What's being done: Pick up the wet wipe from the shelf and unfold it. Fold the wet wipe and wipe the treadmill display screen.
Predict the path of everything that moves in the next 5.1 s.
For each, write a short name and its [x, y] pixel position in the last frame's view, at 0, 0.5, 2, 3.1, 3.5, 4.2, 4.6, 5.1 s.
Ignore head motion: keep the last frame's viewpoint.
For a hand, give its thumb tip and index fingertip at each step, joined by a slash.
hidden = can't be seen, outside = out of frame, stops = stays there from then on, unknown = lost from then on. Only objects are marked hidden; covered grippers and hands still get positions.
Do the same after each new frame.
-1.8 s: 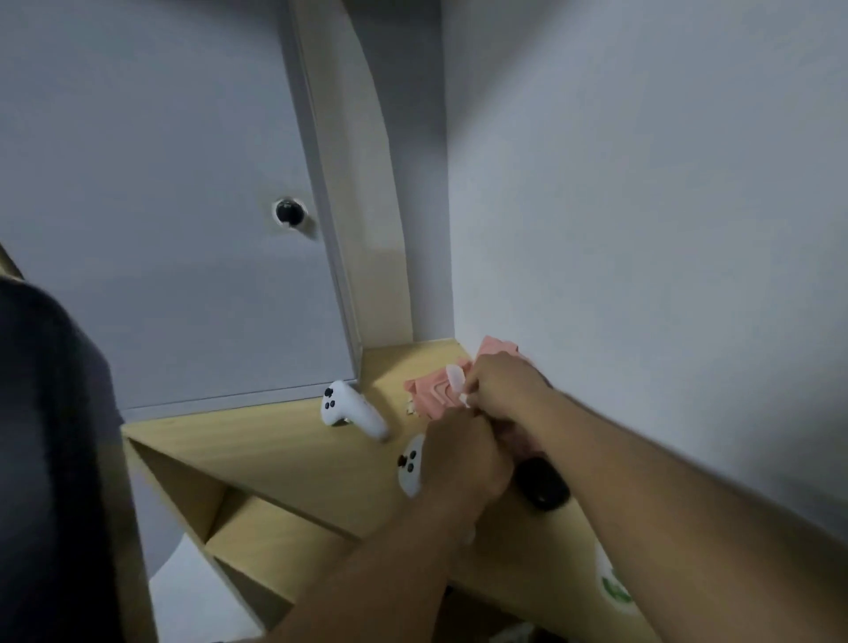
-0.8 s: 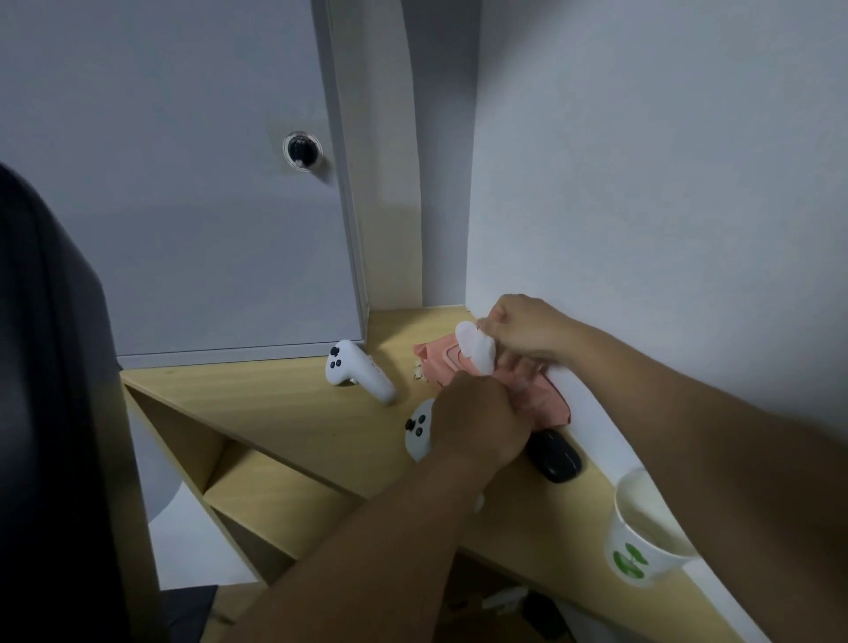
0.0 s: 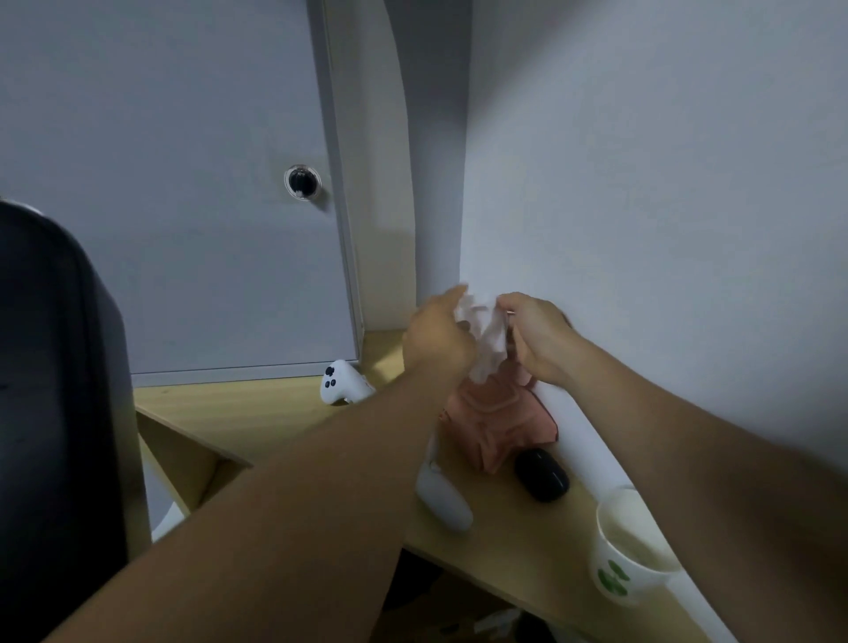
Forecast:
white wet wipe: [485, 334] [490, 296] hidden hidden hidden hidden hidden hidden
left hand: [462, 324]/[466, 287] [460, 201]/[464, 204] unknown
right hand: [495, 300]/[480, 317] [537, 224]/[515, 239] unknown

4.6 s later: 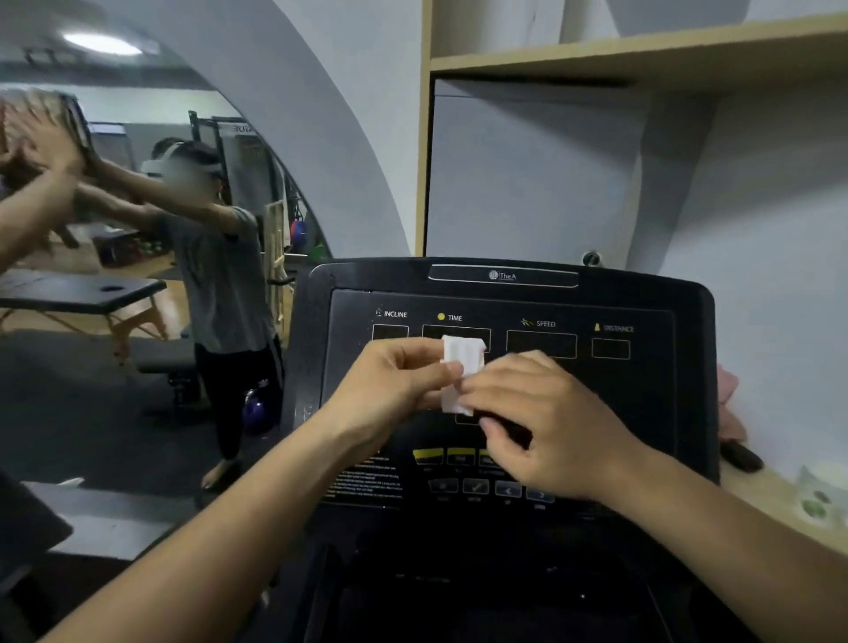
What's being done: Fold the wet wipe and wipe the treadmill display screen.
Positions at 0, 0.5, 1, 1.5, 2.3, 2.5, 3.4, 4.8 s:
white wet wipe: [462, 371] [353, 311] [331, 292] [343, 265] [406, 250] [405, 287] [481, 255] [610, 292]
left hand: [457, 369]/[471, 360] [328, 315]/[334, 304] [341, 341]/[335, 298] [359, 319]/[350, 274] [406, 286]/[398, 243] [421, 342]/[412, 293] [499, 308]/[492, 249] [624, 359]/[623, 297]
right hand: [486, 415]/[463, 402] [372, 287]/[365, 281] [362, 339]/[359, 299] [367, 321]/[374, 276] [407, 290]/[413, 247] [425, 346]/[429, 303] [498, 305]/[501, 249] [628, 376]/[631, 303]

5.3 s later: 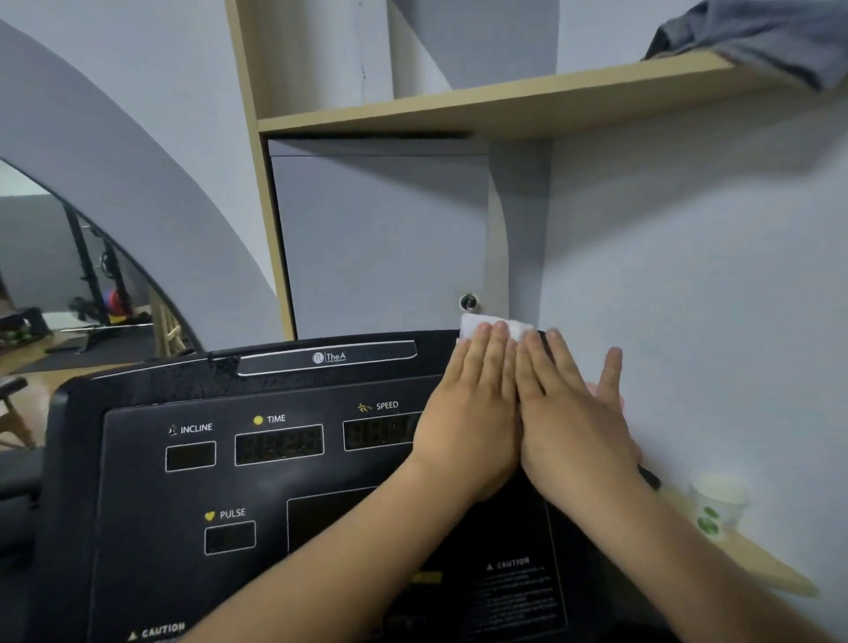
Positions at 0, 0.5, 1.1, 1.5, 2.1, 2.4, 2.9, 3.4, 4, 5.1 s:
white wet wipe: [496, 329] [519, 325] [509, 383] [490, 385] [451, 395] [423, 380] [369, 413] [297, 401] [210, 423] [59, 402]
left hand: [514, 394]/[506, 328] [554, 393]/[541, 323] [544, 460]/[516, 392] [521, 470]/[498, 401] [481, 484]/[458, 418] [443, 462]/[428, 398] [385, 496]/[374, 434] [308, 470]/[303, 411] [231, 497]/[223, 436] [102, 461]/[89, 392]
right hand: [526, 411]/[526, 332] [561, 395]/[548, 330] [554, 477]/[530, 396] [530, 470]/[511, 388] [494, 493]/[473, 407] [450, 447]/[438, 369] [401, 498]/[387, 409] [322, 467]/[308, 389] [239, 493]/[219, 413] [106, 484]/[79, 403]

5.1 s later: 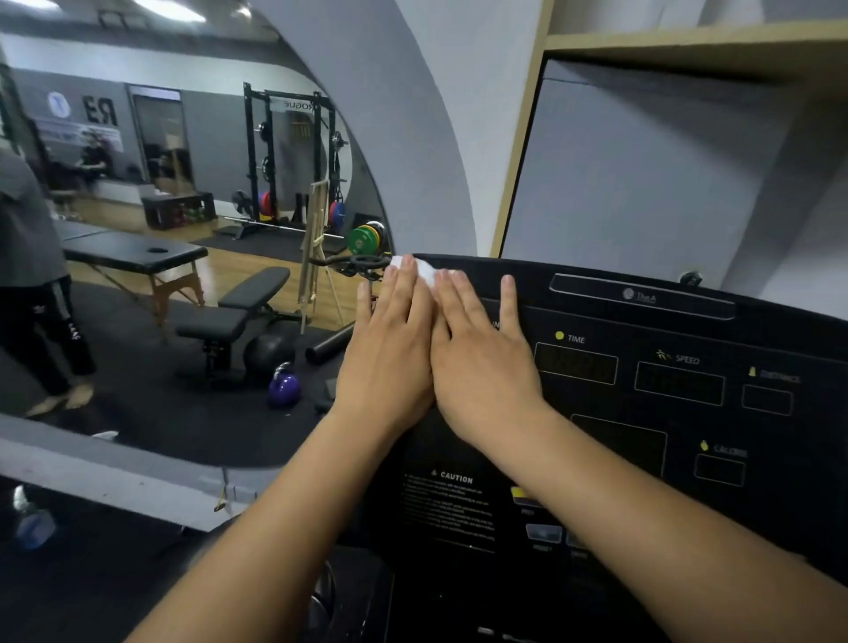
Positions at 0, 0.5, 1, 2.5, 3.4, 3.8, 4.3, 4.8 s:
white wet wipe: [415, 270] [418, 318] [440, 329] [624, 409] [748, 398] [805, 427] outside outside
left hand: [435, 329]/[426, 269] [427, 387]/[414, 327] [449, 394]/[436, 335] [639, 498]/[619, 425] [772, 487]/[745, 405] [816, 519]/[798, 445] outside outside
right hand: [437, 348]/[431, 276] [431, 391]/[431, 316] [452, 402]/[456, 323] [640, 516]/[644, 437] [765, 496]/[765, 407] [843, 509]/[819, 442] outside outside

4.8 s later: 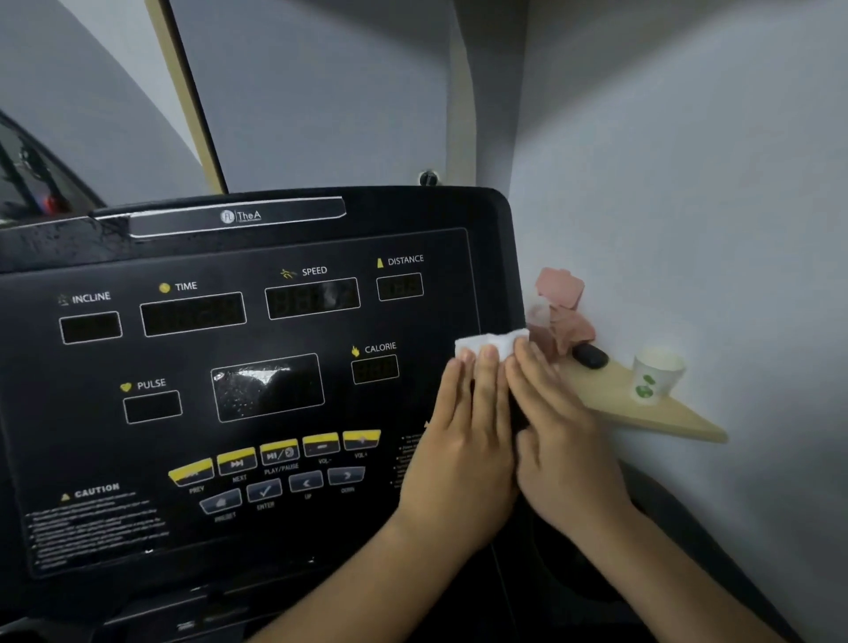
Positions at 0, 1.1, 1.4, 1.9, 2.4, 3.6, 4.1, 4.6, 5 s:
white wet wipe: [492, 345] [405, 332] [365, 326] [288, 341] [210, 407] outside outside outside outside
left hand: [512, 426]/[495, 359] [422, 433]/[405, 356] [385, 424]/[366, 345] [313, 451]/[290, 372] [251, 524]/[218, 437] [57, 513]/[2, 436] [28, 432]/outside [56, 526]/outside [24, 446]/outside
right hand: [528, 416]/[511, 349] [420, 411]/[425, 342] [384, 398]/[388, 329] [306, 434]/[314, 349] [218, 517]/[234, 413] [9, 508]/outside outside [27, 528]/outside outside

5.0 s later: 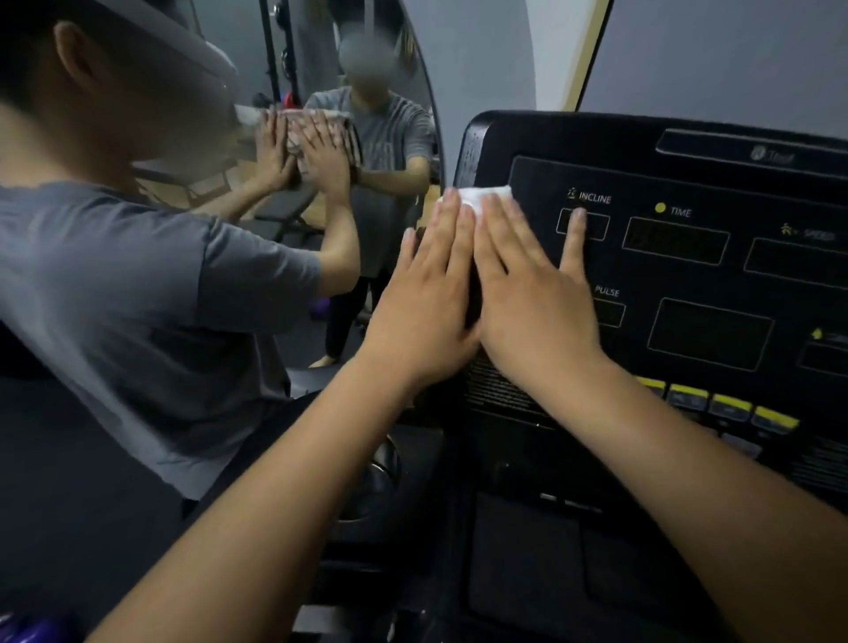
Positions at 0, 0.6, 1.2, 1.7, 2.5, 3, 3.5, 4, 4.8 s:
white wet wipe: [476, 200] [470, 263] [508, 366] [574, 363] [731, 381] outside outside outside outside
left hand: [492, 304]/[463, 210] [487, 369]/[462, 276] [529, 477]/[510, 376] [587, 462]/[579, 371] [731, 489]/[739, 395] outside outside outside outside
right hand: [478, 293]/[484, 203] [477, 362]/[483, 271] [524, 464]/[518, 385] [592, 451]/[590, 378] [741, 480]/[745, 403] [842, 499]/outside outside outside outside

